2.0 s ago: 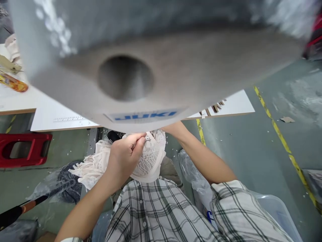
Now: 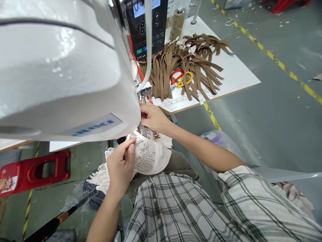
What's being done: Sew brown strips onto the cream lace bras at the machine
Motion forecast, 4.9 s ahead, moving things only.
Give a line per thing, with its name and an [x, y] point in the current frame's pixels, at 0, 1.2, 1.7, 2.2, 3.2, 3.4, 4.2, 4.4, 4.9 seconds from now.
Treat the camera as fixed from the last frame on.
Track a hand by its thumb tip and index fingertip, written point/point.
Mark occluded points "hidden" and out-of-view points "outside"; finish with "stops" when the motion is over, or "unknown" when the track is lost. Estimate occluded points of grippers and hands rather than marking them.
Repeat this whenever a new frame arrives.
cream lace bra: [149, 155] [159, 146] [159, 145] [158, 146] [146, 148] [145, 148] [165, 157] [175, 159] [171, 154]
brown fabric strip: [142, 127] hidden hidden hidden hidden hidden [148, 128] [151, 148] [145, 162]
left hand: [131, 145]/[135, 141] [144, 148]/[139, 134] [145, 145]/[140, 133] [146, 147]/[140, 133] [130, 141]/[128, 136] [128, 141]/[127, 136] [143, 153]/[145, 153] [148, 147]/[157, 146] [134, 175]/[136, 190]

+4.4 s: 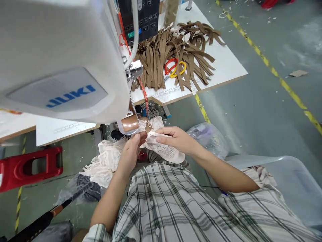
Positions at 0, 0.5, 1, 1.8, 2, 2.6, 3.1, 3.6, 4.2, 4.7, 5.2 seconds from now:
cream lace bra: [166, 149] [163, 144] [162, 168] [184, 150] [184, 142] [150, 134] [153, 125] stops
cream lace bra: hidden hidden hidden hidden hidden [110, 163] [118, 175] [167, 152] [152, 152] [154, 154] [156, 152]
brown fabric strip: [143, 136] [136, 149] [136, 146] [192, 116] [179, 122] hidden hidden hidden hidden hidden hidden
brown fabric strip: hidden hidden hidden hidden hidden hidden hidden hidden [167, 111] [151, 136] [157, 127]
left hand: [139, 134]/[149, 134] [125, 161]/[128, 176] [129, 149]/[136, 142] [168, 153]/[161, 139] [146, 142]/[148, 136] [111, 165]/[110, 166] [113, 184]/[114, 192] [149, 138]/[151, 138] [146, 142]/[148, 135] [149, 146]/[155, 151] [142, 144]/[142, 140]
right hand: [155, 140]/[150, 138] [165, 137]/[162, 140] [155, 163]/[149, 166] [188, 135]/[186, 116] [193, 125]/[192, 106] [156, 132]/[156, 124] [124, 199]/[133, 187] [153, 85]/[158, 88] [162, 93]/[165, 95] [152, 136]/[148, 127] [180, 104]/[178, 103]

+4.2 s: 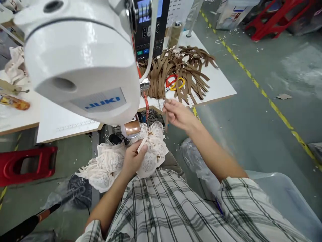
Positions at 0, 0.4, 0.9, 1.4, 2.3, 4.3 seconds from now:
cream lace bra: [151, 155] [153, 156] [154, 155] [153, 159] [133, 145] [136, 139]
brown fabric strip: [167, 118] [151, 139] [157, 133] [156, 137] [134, 126] hidden
left hand: [146, 145]/[148, 138] [148, 149]/[153, 154] [142, 147]/[141, 144] [142, 146]/[147, 148] [127, 137]/[129, 127] [130, 129]/[135, 128]
right hand: [163, 103]/[165, 105] [152, 140]/[148, 132] [178, 114]/[176, 113] [173, 118]/[168, 118] [130, 112]/[134, 113] unknown

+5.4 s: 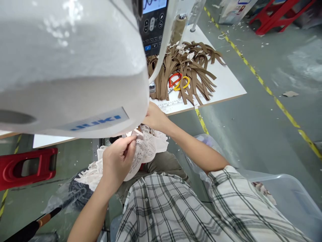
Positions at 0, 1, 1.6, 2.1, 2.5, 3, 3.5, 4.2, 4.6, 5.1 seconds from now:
cream lace bra: [146, 148] [140, 149] [139, 148] [139, 147] [140, 146] [143, 145] [143, 146] [140, 147] [136, 157] [130, 169]
brown fabric strip: hidden [138, 127] hidden hidden hidden hidden [139, 122] [151, 141] [159, 155] [153, 184]
left hand: [132, 142]/[136, 139] [123, 143]/[122, 135] [125, 140]/[129, 134] [124, 139]/[129, 136] [125, 138]/[129, 136] [126, 139]/[129, 134] [126, 139]/[129, 134] [122, 139]/[126, 135] [130, 152]/[122, 156] [120, 161]/[119, 171]
right hand: [134, 116]/[134, 116] [133, 117]/[133, 115] [132, 115]/[134, 117] [132, 114]/[131, 114] [132, 114]/[132, 115] [135, 115]/[134, 115] [135, 115]/[135, 115] [131, 115]/[132, 115] [149, 163]/[147, 161] [147, 199]/[138, 195]

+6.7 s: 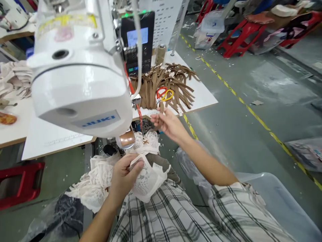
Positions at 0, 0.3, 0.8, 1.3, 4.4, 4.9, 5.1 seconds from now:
cream lace bra: [147, 177] [150, 176] [145, 172] [141, 171] [132, 157] stops
brown fabric strip: [162, 110] [153, 149] [140, 151] [142, 148] hidden hidden hidden
left hand: [142, 161]/[142, 164] [149, 164]/[148, 157] [143, 160]/[141, 169] [138, 159]/[136, 169] [124, 143]/[128, 139] [121, 146]/[126, 141] [120, 146]/[124, 142]
right hand: [159, 112]/[157, 110] [152, 142]/[152, 139] [141, 153]/[138, 155] [139, 156]/[135, 160] [126, 122]/[130, 124] [125, 121]/[126, 122] [125, 121]/[126, 122]

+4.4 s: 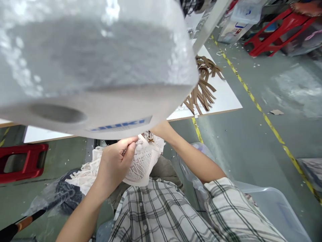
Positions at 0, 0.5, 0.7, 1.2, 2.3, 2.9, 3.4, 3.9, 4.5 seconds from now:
cream lace bra: [140, 161] [141, 160] [140, 159] [138, 155] [146, 152] [148, 150] [149, 150] [143, 151] [143, 153]
left hand: [132, 144]/[138, 139] [129, 146]/[135, 141] [127, 147]/[132, 142] [122, 147]/[126, 141] [143, 152]/[140, 137] [143, 151]/[141, 135] [143, 151]/[141, 137] [131, 143]/[127, 135] [129, 143]/[123, 135]
right hand: [137, 118]/[141, 121] [136, 117]/[137, 119] [136, 117]/[136, 119] [135, 119]/[135, 119] [137, 117]/[138, 119] [139, 116]/[140, 117] [139, 117]/[138, 116] [146, 130]/[147, 126] [141, 142]/[146, 133]

